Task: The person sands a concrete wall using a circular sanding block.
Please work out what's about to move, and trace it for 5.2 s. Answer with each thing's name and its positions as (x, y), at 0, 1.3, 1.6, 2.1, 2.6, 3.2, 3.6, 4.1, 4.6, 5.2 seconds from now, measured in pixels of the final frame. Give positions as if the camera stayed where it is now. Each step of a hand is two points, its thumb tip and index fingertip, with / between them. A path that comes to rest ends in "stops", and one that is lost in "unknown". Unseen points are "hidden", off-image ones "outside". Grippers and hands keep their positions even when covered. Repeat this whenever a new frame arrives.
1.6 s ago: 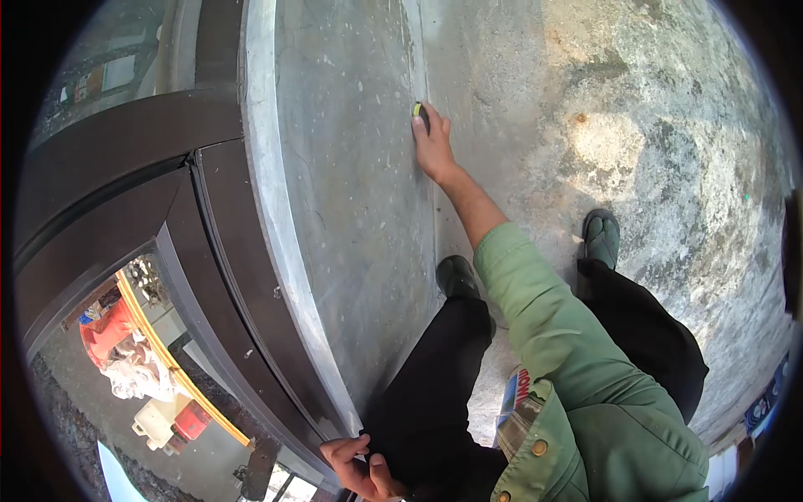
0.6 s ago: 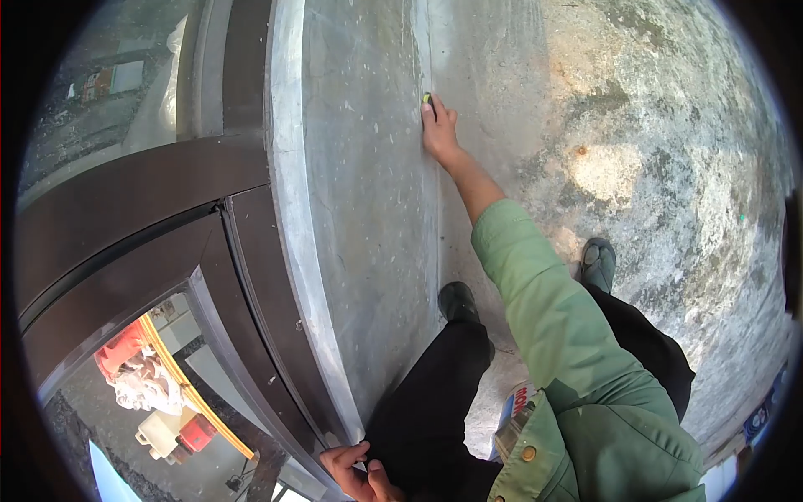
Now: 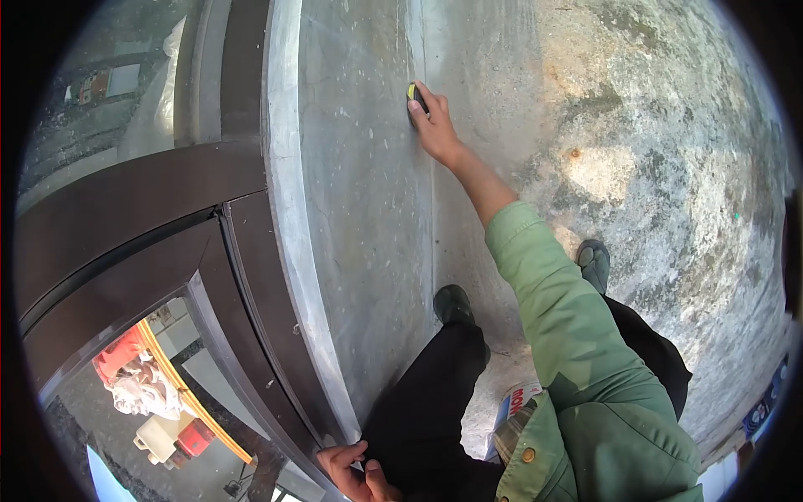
black and yellow circular sanding block: (415, 99) (390, 63) (399, 63) (405, 58) (407, 143) (417, 175) (424, 293) (427, 331) (414, 264) (404, 268)
left hand: (371, 460)/(362, 444) (384, 474)/(369, 459) (384, 479)/(366, 462) (389, 484)/(371, 468) (392, 484)/(376, 464) (402, 493)/(392, 476) (400, 498)/(392, 484) (489, 490)/(497, 482) (573, 424)/(578, 416) (569, 411)/(572, 393)
right hand: (410, 104)/(418, 82) (391, 70)/(396, 42) (399, 65)/(408, 41) (402, 59)/(409, 40) (403, 154)/(410, 122) (414, 186)/(423, 164) (417, 296)/(428, 276) (418, 331)/(429, 311) (410, 270)/(418, 243) (401, 282)/(408, 248)

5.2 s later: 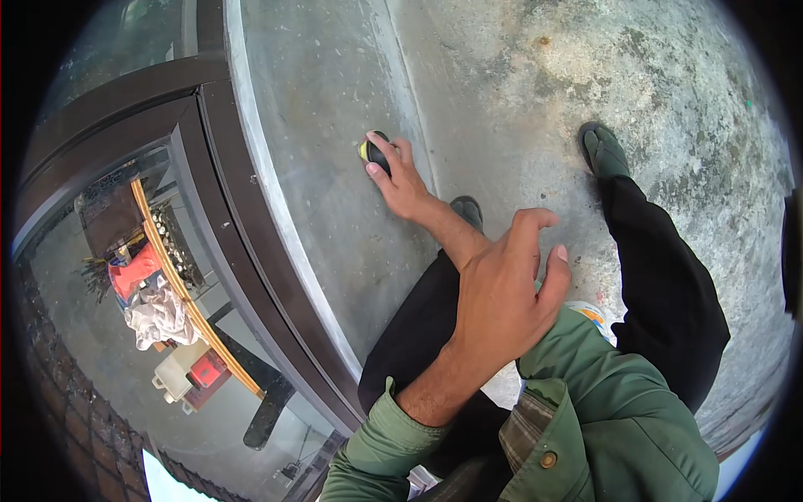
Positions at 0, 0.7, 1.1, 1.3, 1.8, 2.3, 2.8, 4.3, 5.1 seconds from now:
black and yellow circular sanding block: (375, 152) (374, 149) (353, 159) (374, 141) (381, 142) (355, 148) stops
left hand: (558, 251)/(550, 218) (559, 251)/(553, 213) (555, 265)/(554, 228) (543, 251)/(540, 219) (535, 223)/(531, 195) (542, 237)/(538, 207) (540, 237)/(538, 205) (533, 236)/(531, 204) (529, 235)/(529, 203)
right hand: (373, 165)/(376, 133) (369, 159)/(372, 130) (349, 179)/(345, 142) (365, 154)/(369, 122) (373, 154)/(378, 124) (351, 166)/(348, 128) (356, 170)/(354, 133) (359, 169)/(356, 129) (370, 164)/(370, 125)

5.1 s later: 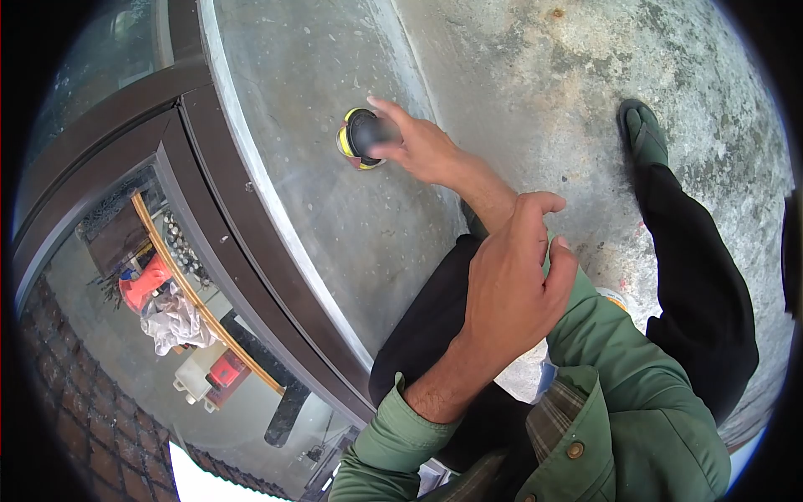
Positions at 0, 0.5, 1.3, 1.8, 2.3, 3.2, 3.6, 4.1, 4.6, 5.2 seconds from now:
black and yellow circular sanding block: (361, 138) (361, 138) (360, 138) (361, 140) (361, 139) (361, 139) (361, 137) (360, 136) (327, 156) (279, 112)
right hand: (376, 156)/(373, 113) (372, 153)/(363, 115) (370, 156)/(366, 119) (369, 154)/(364, 122) (370, 155)/(369, 123) (351, 172)/(367, 124) (353, 169)/(369, 124) (356, 166)/(342, 119) (326, 188)/(306, 146) (280, 160)/(259, 115)

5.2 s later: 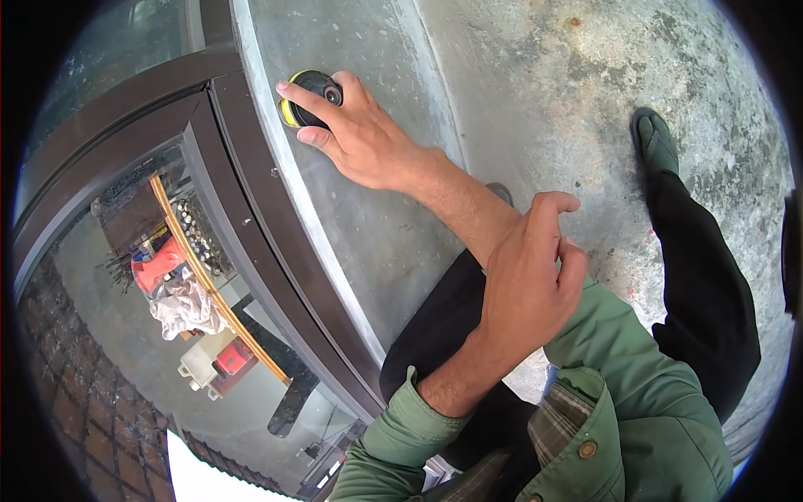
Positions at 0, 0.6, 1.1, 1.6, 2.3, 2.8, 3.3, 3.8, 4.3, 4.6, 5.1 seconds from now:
black and yellow circular sanding block: (310, 102) (330, 182) (325, 109) (328, 164) (432, 126) (434, 156) (447, 158) (438, 108) (435, 88) (454, 155) (457, 162)
left hand: (562, 246)/(568, 207) (559, 248)/(566, 205) (562, 261)/(565, 215) (574, 253)/(589, 205) (587, 256)/(609, 211) (586, 223)/(604, 173) (596, 192)/(611, 139) (581, 183)/(591, 126) (564, 170)/(568, 111) (560, 157)/(567, 97) (577, 191)/(571, 118)
right hand: (307, 148)/(290, 103) (329, 225)/(303, 183) (316, 141)/(305, 94) (341, 185)/(329, 139) (426, 126)/(434, 110) (427, 159)/(432, 138) (441, 160)/(449, 145) (432, 109)/(441, 95) (427, 89)/(439, 76) (447, 151)/(458, 142) (448, 156)/(458, 141)

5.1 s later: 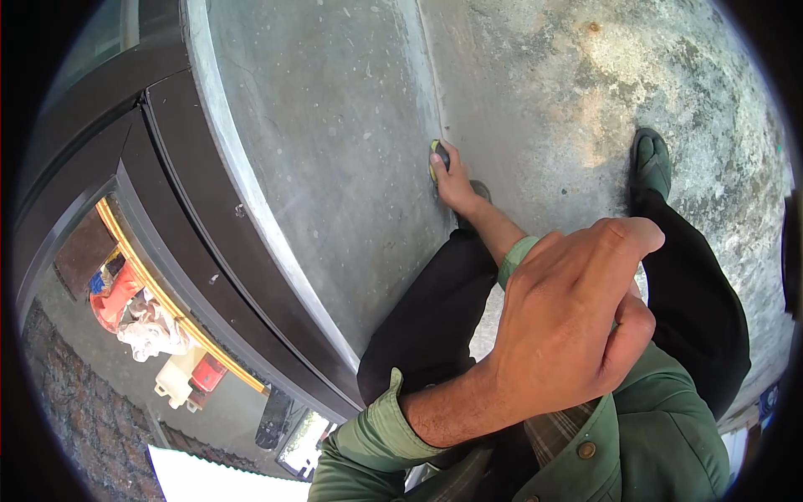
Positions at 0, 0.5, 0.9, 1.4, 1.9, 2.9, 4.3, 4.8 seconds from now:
black and yellow circular sanding block: (439, 158) (427, 7) (668, 203) outside outside (554, 325) hidden hidden
left hand: (616, 299)/(643, 235) (613, 331)/(643, 314) (601, 417)/(607, 407) outside (401, 414)/(436, 374) (531, 345)/(510, 265) (576, 374)/(572, 323) (569, 377)/(563, 328)
right hand: (431, 152)/(442, 134) outside (718, 237)/(668, 92) unknown

